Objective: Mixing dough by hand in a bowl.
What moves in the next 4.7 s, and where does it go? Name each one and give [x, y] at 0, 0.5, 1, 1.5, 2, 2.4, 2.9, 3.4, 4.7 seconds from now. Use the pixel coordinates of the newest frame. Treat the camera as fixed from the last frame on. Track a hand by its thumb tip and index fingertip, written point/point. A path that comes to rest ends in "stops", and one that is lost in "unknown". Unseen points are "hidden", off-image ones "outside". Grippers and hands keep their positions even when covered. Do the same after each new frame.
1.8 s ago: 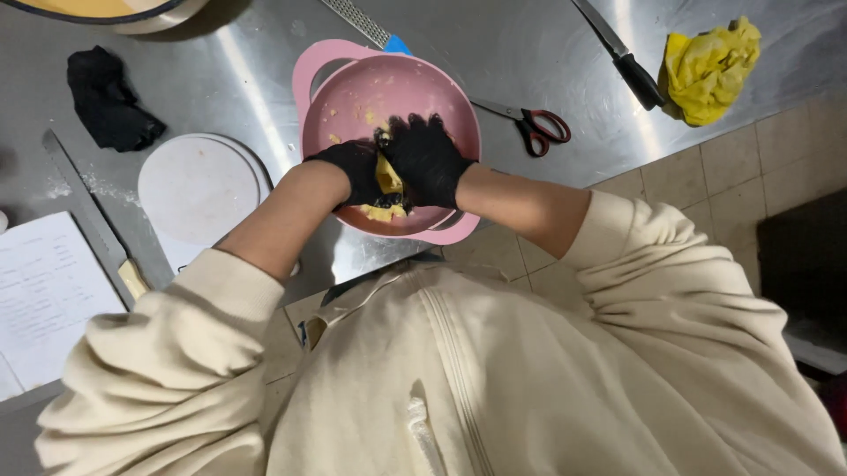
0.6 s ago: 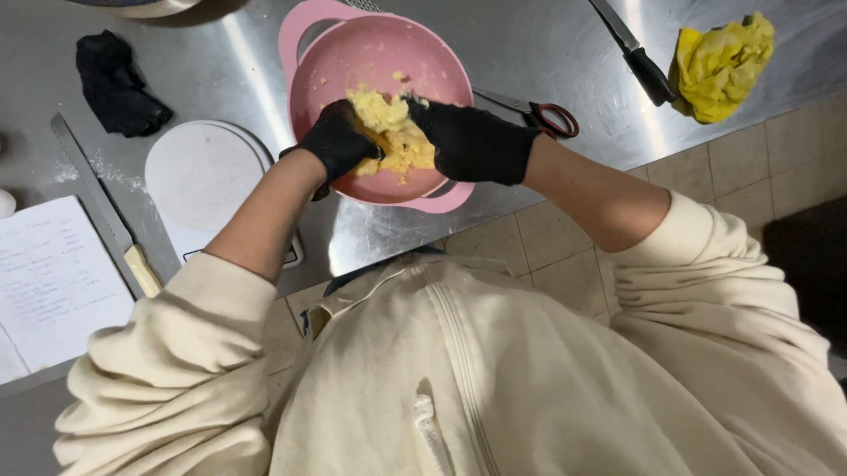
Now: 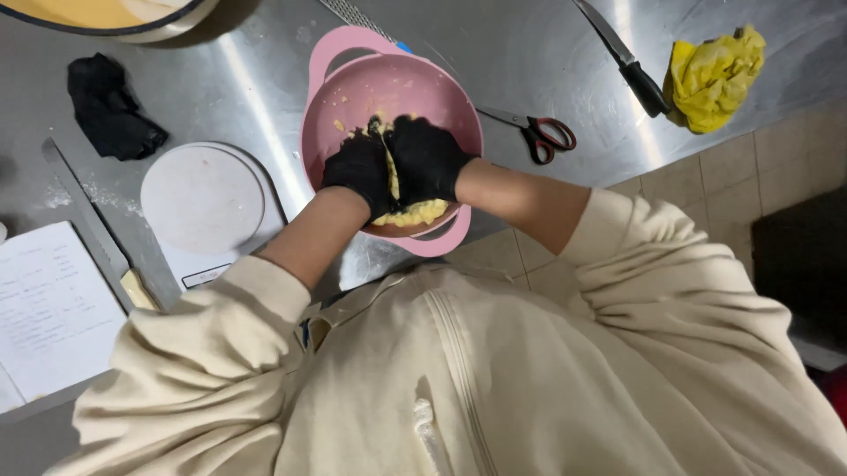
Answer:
yellow dough: [400, 192] [411, 192] [397, 161] [399, 156] [395, 166] [387, 137] [381, 135] [392, 121] [404, 175]
pink two-handled bowl: [390, 145] [391, 149] [385, 145] [390, 136] [388, 141] [389, 145] [373, 113] [385, 112] [394, 159]
left hand: [400, 181]/[394, 133] [390, 166]/[379, 145] [391, 160]/[365, 103] [388, 180]/[379, 142] [382, 155]/[369, 135] [381, 151]/[365, 128] [391, 166]/[363, 108] [391, 142]/[371, 95] [388, 195]/[379, 178]
right hand: [399, 194]/[391, 145] [400, 152]/[398, 145] [417, 168]/[395, 123] [425, 156]/[408, 124] [412, 137]/[398, 122] [421, 158]/[409, 106] [403, 156]/[391, 101] [404, 162]/[389, 78] [444, 168]/[426, 161]

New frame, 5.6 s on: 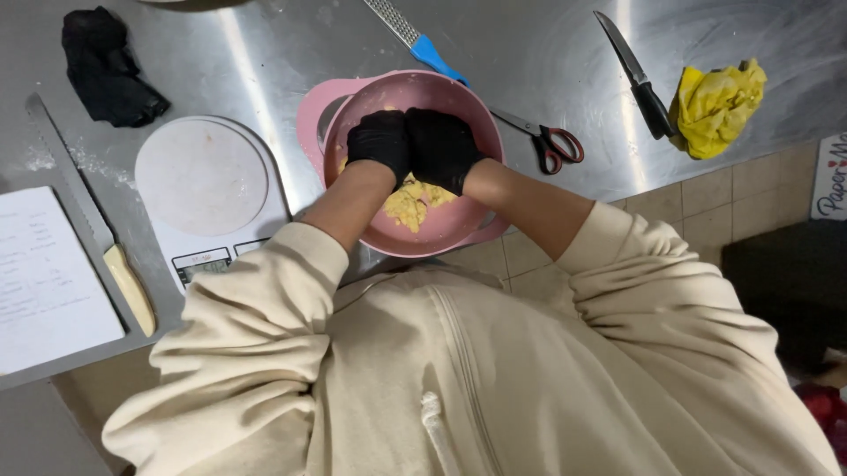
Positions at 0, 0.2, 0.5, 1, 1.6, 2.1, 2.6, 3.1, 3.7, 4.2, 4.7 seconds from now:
yellow dough: [413, 196] [416, 192] [412, 180] [401, 164] [416, 173] [414, 181] [414, 159] [420, 178] [426, 211] [425, 201] [420, 173]
left hand: [398, 139]/[399, 132] [397, 139]/[393, 133] [392, 141]/[381, 118] [400, 218]/[384, 202] [404, 196]/[408, 126] [403, 150]/[403, 134] [403, 173]/[391, 128] [391, 190]/[401, 180] [393, 151]/[394, 137] [391, 151]/[391, 136] [401, 193]/[416, 149]
right hand: [407, 150]/[406, 131] [409, 143]/[403, 130] [413, 142]/[405, 119] [454, 184]/[436, 172] [443, 192]/[415, 125] [423, 158]/[411, 138] [444, 188]/[432, 141] [433, 204]/[425, 128] [395, 172]/[385, 139] [410, 148]/[405, 137] [446, 184]/[418, 142]

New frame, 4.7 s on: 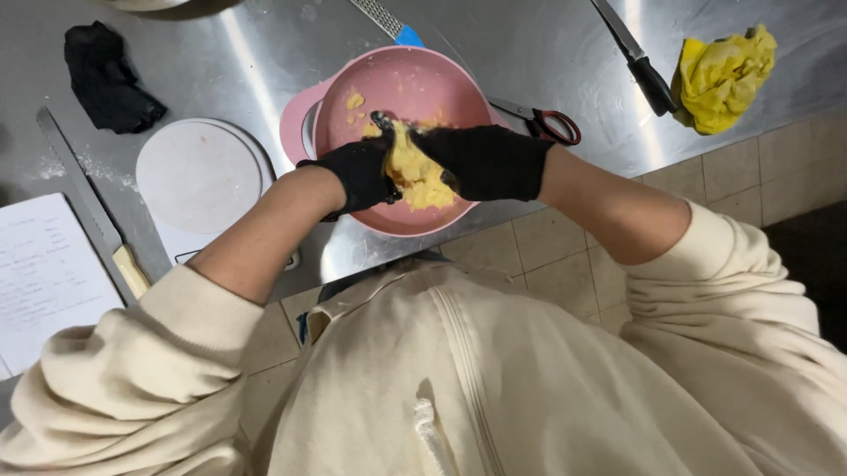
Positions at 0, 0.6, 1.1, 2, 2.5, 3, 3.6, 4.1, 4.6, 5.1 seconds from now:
yellow dough: [414, 167] [406, 170] [416, 187] [417, 156] [418, 178] [411, 164] [402, 145] [422, 168] [421, 180] [417, 163]
left hand: [397, 188]/[410, 143] [386, 172]/[384, 94] [391, 152]/[395, 143] [388, 188]/[391, 182] [393, 157]/[391, 139] [388, 136]/[386, 127] [383, 173]/[385, 140] [417, 174]/[406, 118] [405, 168]/[399, 142] [401, 153]/[398, 141]
right hand: [441, 177]/[411, 135] [430, 208]/[417, 127] [421, 173]/[407, 139] [432, 164]/[422, 109] [429, 165]/[418, 141] [421, 139]/[408, 117] [456, 166]/[442, 148] [427, 178]/[423, 137] [427, 164]/[420, 138] [436, 146]/[416, 130]

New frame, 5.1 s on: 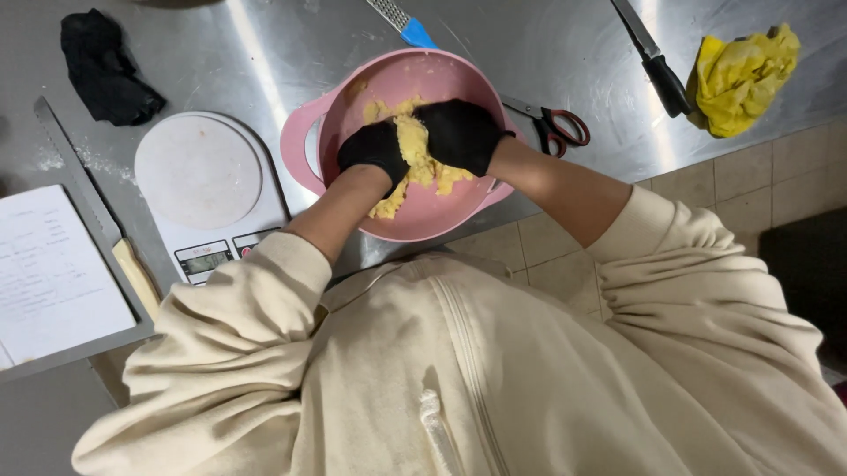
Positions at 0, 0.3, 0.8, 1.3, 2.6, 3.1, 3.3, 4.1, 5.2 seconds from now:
yellow dough: [414, 156] [404, 141] [395, 152] [397, 151] [390, 135] [402, 126] [394, 116] [392, 123] [380, 112]
pink two-handled bowl: [412, 144] [412, 138] [393, 115] [385, 122] [387, 129] [401, 118] [398, 120] stops
left hand: [398, 146]/[395, 134] [396, 148]/[375, 112] [392, 140]/[393, 128] [381, 184]/[367, 100] [378, 126]/[379, 127] [386, 158]/[398, 140] [391, 152]/[401, 136] [390, 166]/[385, 152] [389, 145]/[387, 138]
right hand: [433, 139]/[413, 123] [435, 128]/[420, 82] [401, 148]/[383, 76] [408, 114]/[386, 100] [410, 176]/[402, 140] [403, 112]/[407, 102] [415, 147]/[411, 118] [406, 137]/[410, 136] [408, 151]/[408, 118]

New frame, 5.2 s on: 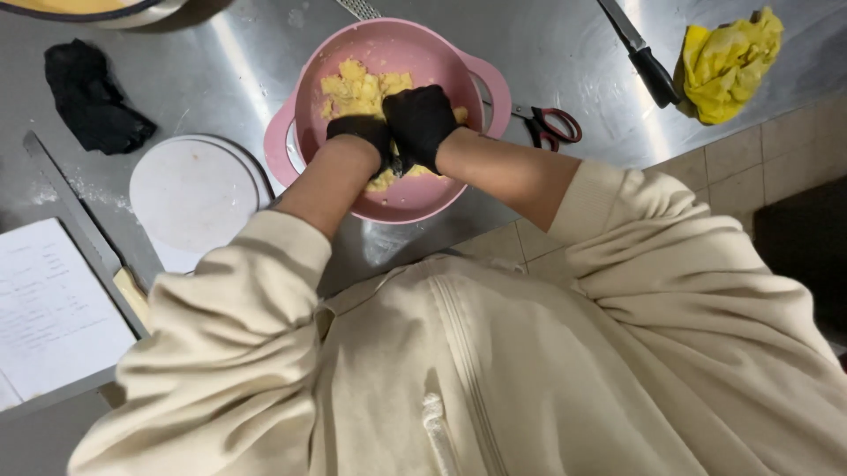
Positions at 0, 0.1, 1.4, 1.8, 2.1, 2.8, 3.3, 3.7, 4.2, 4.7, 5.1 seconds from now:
yellow dough: [373, 112] [375, 112] [382, 120] [387, 127] [384, 108] [380, 103] [375, 100] [381, 95] [401, 108] [411, 118] [420, 140]
pink two-handled bowl: [388, 120] [391, 120] [388, 129] [389, 130] [388, 124] [384, 122] [387, 113] [387, 111] [410, 112] [408, 114] [406, 120]
left hand: [384, 145]/[382, 139] [383, 148]/[383, 141] [378, 150]/[378, 145] [412, 172]/[393, 137] [396, 157]/[383, 147] [390, 147]/[382, 144] [386, 152]/[380, 148] [385, 155]/[382, 145] [409, 170]/[401, 154] [390, 100]/[394, 84] [398, 79]/[393, 52]
right hand: [403, 151]/[401, 118] [401, 138]/[401, 109] [415, 173]/[413, 147] [410, 143]/[413, 130] [427, 185]/[420, 149] [427, 182]/[410, 147] [414, 124]/[410, 115] [423, 178]/[417, 143] [424, 81]/[408, 77] [425, 138]/[425, 90] [425, 91]/[422, 86]

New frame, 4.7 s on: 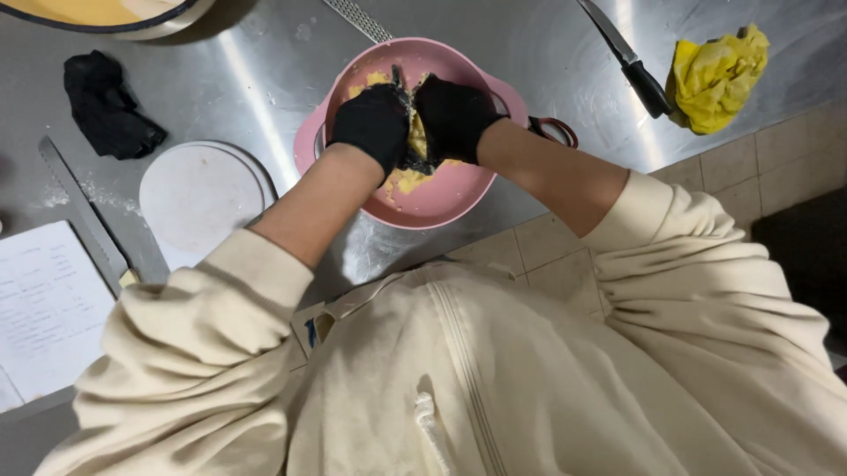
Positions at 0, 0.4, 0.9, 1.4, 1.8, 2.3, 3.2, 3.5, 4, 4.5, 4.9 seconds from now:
yellow dough: [414, 136] [423, 157] [414, 159] [417, 147] [407, 140] [406, 159] [399, 129] [394, 137] [391, 135] [398, 119] [393, 130]
pink two-handled bowl: [412, 132] [410, 138] [413, 135] [420, 142] [405, 123] [410, 144] [404, 130] [407, 142] [399, 151] [399, 130] [408, 144]
left hand: [394, 119]/[398, 103] [402, 99]/[397, 73] [397, 97]/[396, 102] [383, 150]/[383, 130] [393, 139]/[390, 136] [397, 132]/[398, 130] [386, 138]/[386, 138] [387, 187]/[393, 177] [393, 169]/[390, 162] [389, 144]/[389, 143] [400, 184]/[404, 173]
right hand: [428, 155]/[428, 110] [428, 110]/[425, 106] [425, 150]/[436, 127] [431, 118]/[431, 111] [408, 112]/[412, 110] [418, 162]/[413, 137] [409, 153]/[408, 137] [413, 139]/[423, 129] [412, 157]/[415, 152] [416, 177]/[420, 175] [420, 148]/[422, 143]

